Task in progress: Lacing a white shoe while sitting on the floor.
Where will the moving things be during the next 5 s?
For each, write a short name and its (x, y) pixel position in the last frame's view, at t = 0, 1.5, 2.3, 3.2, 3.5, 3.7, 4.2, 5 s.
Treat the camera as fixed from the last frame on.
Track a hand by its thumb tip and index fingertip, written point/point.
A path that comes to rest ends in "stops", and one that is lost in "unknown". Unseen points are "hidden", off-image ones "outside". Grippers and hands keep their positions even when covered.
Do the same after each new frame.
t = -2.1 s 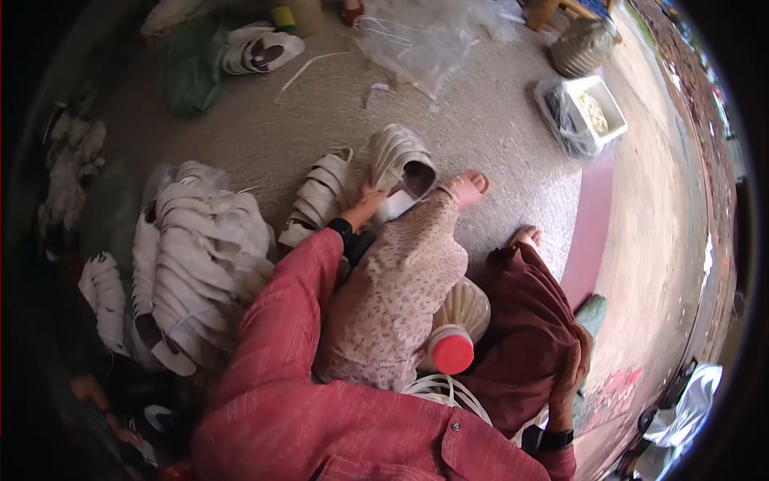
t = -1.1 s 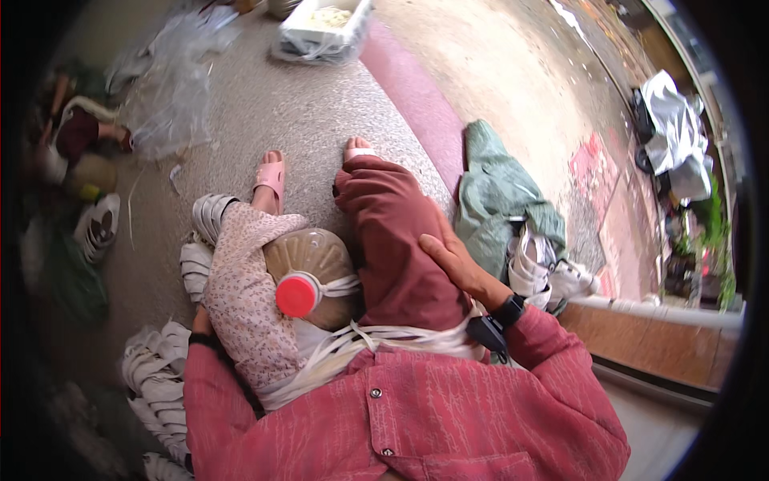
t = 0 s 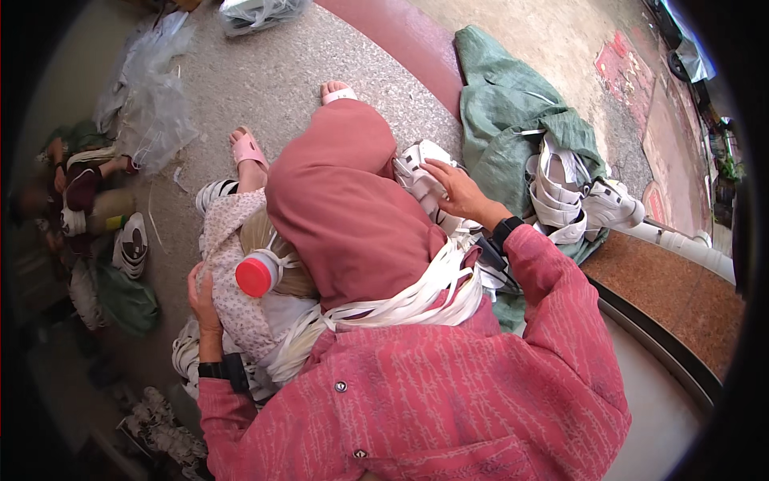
loose white cord: hidden (499, 170) (408, 80) stops
right hand: (443, 202)/(423, 168) (490, 144)/(472, 141) (429, 178)/(432, 188) (441, 245)/(429, 233) (469, 270)/(475, 265) (464, 280)/(463, 282) (448, 213)/(450, 222) (459, 191)/(457, 191)

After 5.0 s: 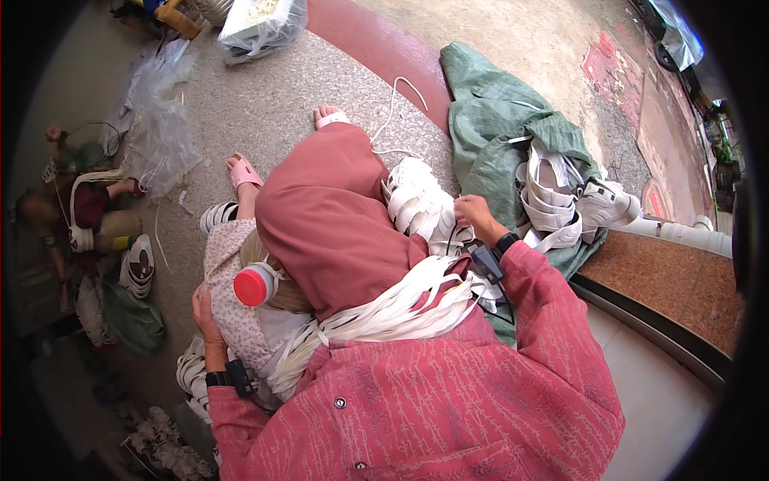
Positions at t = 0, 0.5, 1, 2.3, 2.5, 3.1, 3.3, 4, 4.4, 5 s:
nested white shoe uppers with brown collar: (417, 197) (417, 197) (399, 195) hidden hidden (84, 379) (97, 412) (95, 311) (103, 301) (159, 372)
white bundle tie cord: hidden hidden hidden (120, 114) (145, 236) (196, 181) (222, 189) (367, 152) (588, 184) (440, 203)
left hand: (202, 291)/(205, 283) (203, 290)/(206, 282) (203, 290)/(207, 282) (337, 326)/(120, 261) (241, 273)/(86, 283) (186, 271)/(144, 245) (198, 283)/(152, 255) (124, 332)/(89, 322) (127, 329)/(97, 319) (217, 322)/(181, 295)
right hand: (452, 204)/(451, 205) (430, 195)/(436, 204) (400, 186)/(400, 187) (200, 312)/(178, 142) (154, 353)/(120, 264) (225, 276)/(201, 236) (242, 253)/(217, 220) (584, 158)/(581, 161) (628, 141)/(623, 137) (452, 205)/(456, 203)

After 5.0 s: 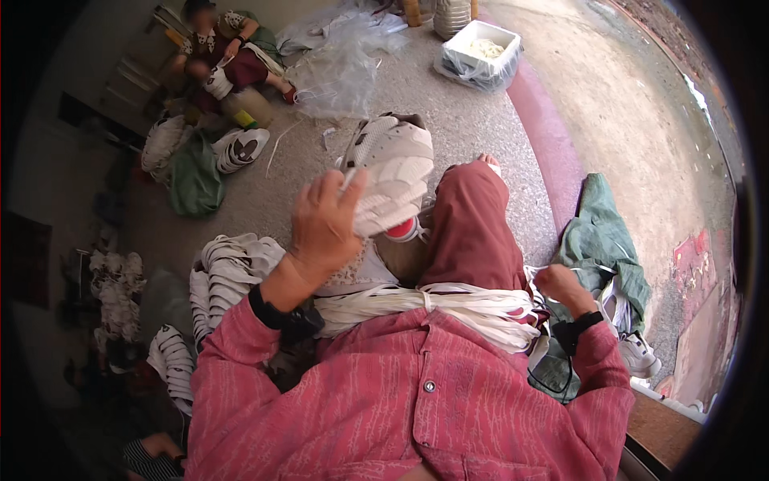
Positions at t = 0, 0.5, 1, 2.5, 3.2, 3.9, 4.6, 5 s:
nested white shoe uppers with brown collar: (388, 174) (402, 199) (399, 213) (403, 236) (416, 235) (413, 225) (398, 230) (401, 233)
white bundle tie cord: (532, 277) (532, 281) (564, 239) hidden hidden hidden hidden (505, 233)
left hand: (359, 217)/(364, 171) (398, 265)/(414, 225) (398, 240)/(403, 223) (384, 211)/(352, 172) (380, 181)/(384, 165) (377, 175)/(382, 165) (396, 194)/(381, 162) (406, 198)/(393, 168)
right hand: (540, 282)/(542, 283) (542, 282)/(545, 282) (599, 187)/(597, 181) (426, 191)/(414, 158) (386, 169)/(390, 159) (385, 158)/(388, 154) (479, 214)/(480, 197) (498, 286)/(502, 278)

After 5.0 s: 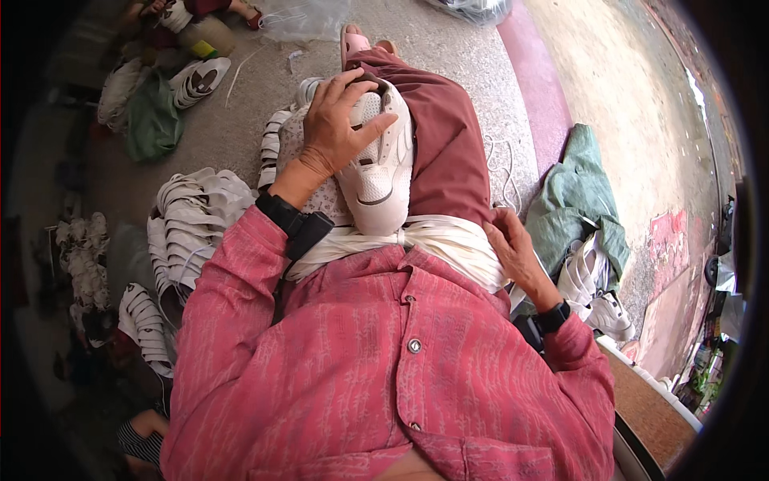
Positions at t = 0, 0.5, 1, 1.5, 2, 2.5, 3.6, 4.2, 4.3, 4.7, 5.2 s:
flat white shoelace: hidden hidden (435, 208) (481, 195) (337, 162) (306, 146) (338, 237) (468, 116) (462, 110) (456, 112) (449, 100)
left hand: (387, 119)/(373, 84) (313, 190)/(310, 172) (344, 226)/(348, 204) (397, 243)/(402, 254) (127, 264)/(162, 288) (103, 250)/(102, 237) (140, 192)/(154, 178) (367, 133)/(351, 78) (367, 131)/(350, 78) (366, 136)/(341, 80) (382, 112)/(357, 63)
right hand: (485, 225)/(488, 217) (459, 221)/(456, 204) (465, 201)/(463, 205) (601, 145)/(590, 130) (650, 106)/(648, 92) (612, 125)/(610, 111) (624, 175)/(623, 160) (400, 70)/(391, 68) (382, 75)/(373, 73) (380, 72)/(373, 76) (385, 58)/(380, 69)

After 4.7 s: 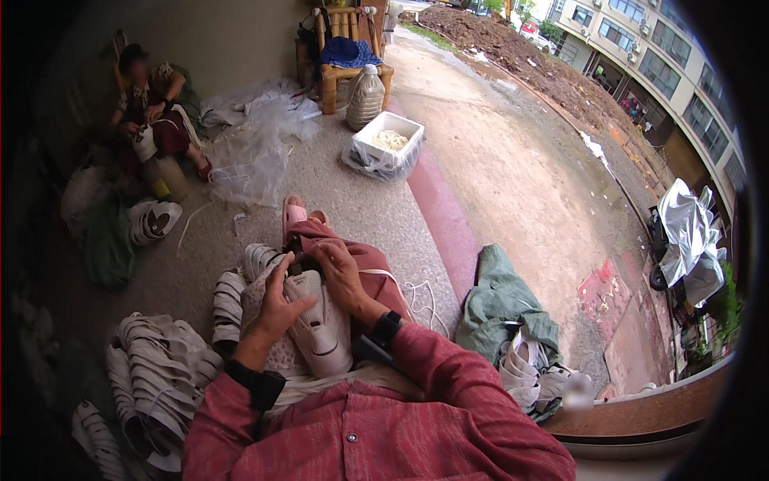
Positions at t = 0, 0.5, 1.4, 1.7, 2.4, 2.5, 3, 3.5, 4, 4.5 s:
flat white shoelace: (379, 273) (372, 265) (328, 314) (329, 315) (326, 317) (327, 318) (326, 317) (319, 314) (326, 315) (326, 315)
left hand: (314, 300)/(291, 255) (324, 280)/(303, 241) (309, 319)/(310, 311) (319, 322)/(318, 317) (319, 322)/(317, 318) (321, 323)/(318, 319) (323, 330)/(313, 308) (323, 330)/(315, 314) (323, 321)/(317, 316) (321, 322)/(317, 316)
right hand: (320, 248)/(314, 250) (323, 235)/(319, 244) (346, 311)/(343, 308) (344, 317)/(341, 312) (338, 320)/(336, 316) (338, 320)/(336, 315) (340, 316)/(335, 311) (334, 318)/(329, 315) (341, 315)/(333, 309) (339, 318)/(337, 310)

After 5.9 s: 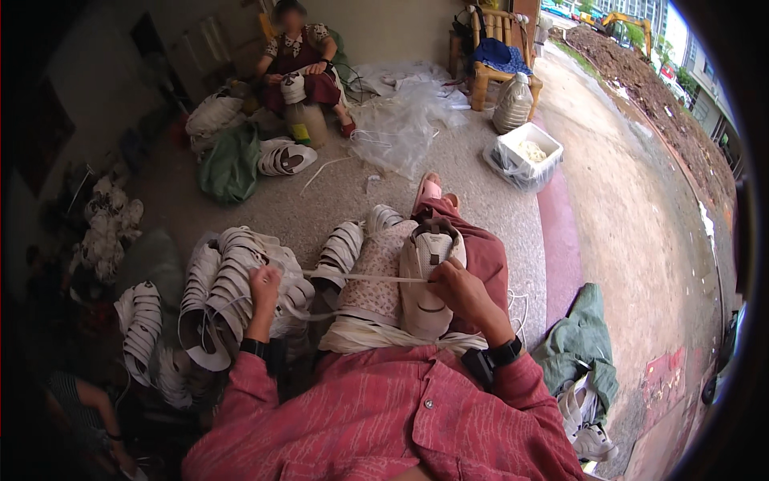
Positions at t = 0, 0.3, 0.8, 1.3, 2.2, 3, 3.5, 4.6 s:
flat white shoelace: (367, 278) (385, 285) (425, 284) (435, 283) (438, 286) (403, 290) (340, 263) (329, 278)
left hand: (279, 275)/(275, 271) (335, 285)/(330, 275) (421, 285)/(406, 286) (434, 285)/(424, 290) (435, 295)/(437, 295) (360, 297)/(378, 304) (230, 263)/(247, 262) (162, 271)/(171, 259)
right hand: (434, 287)/(437, 279) (437, 284)/(439, 279) (439, 284)/(442, 279) (440, 283)/(445, 278) (454, 290)/(451, 281) (459, 293)/(448, 281) (455, 289)/(448, 278) (478, 294)/(473, 280)

